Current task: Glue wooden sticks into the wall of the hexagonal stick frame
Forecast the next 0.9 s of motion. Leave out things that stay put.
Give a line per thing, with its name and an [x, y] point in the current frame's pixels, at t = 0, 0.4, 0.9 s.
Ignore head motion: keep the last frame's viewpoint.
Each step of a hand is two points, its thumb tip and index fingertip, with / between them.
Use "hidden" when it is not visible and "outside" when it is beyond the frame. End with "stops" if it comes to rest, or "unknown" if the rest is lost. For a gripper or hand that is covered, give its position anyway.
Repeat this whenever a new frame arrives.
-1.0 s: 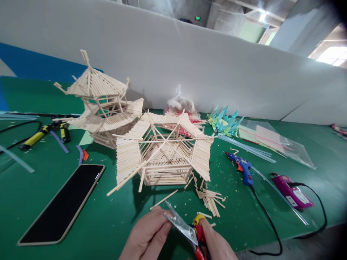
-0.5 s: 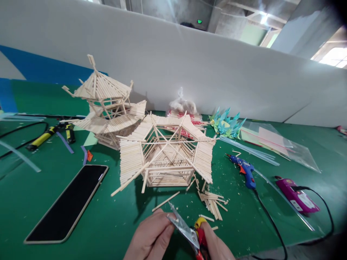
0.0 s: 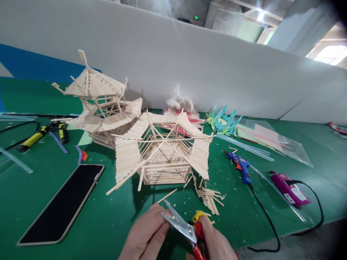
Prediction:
left hand: [169, 223]/[177, 234] [169, 223]/[182, 218] [170, 223]/[180, 227]
right hand: [194, 255]/[193, 228] [196, 252]/[191, 232] [200, 248]/[192, 233]

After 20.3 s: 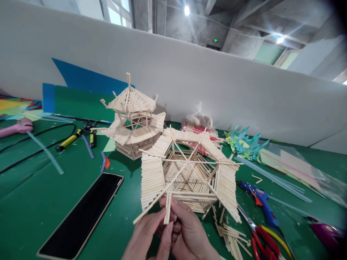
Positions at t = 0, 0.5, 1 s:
right hand: [174, 199]/[164, 203] [174, 199]/[163, 203] [182, 219]/[174, 222]

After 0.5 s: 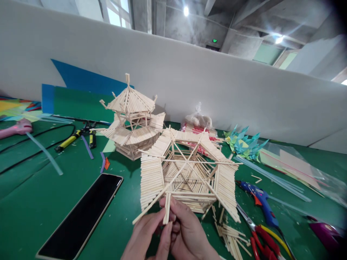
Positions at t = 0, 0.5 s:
right hand: [173, 198]/[163, 203] [181, 219]/[174, 222]

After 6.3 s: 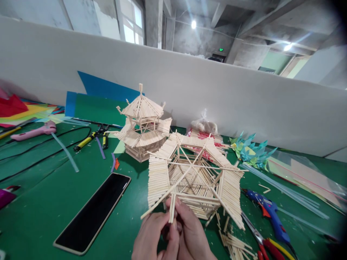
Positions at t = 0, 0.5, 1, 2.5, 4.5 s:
short wooden stick: hidden hidden hidden outside [220, 243]
right hand: [176, 198]/[169, 205] [180, 201]/[169, 206] [212, 238]/[200, 238] outside/[243, 255] [224, 252]/outside

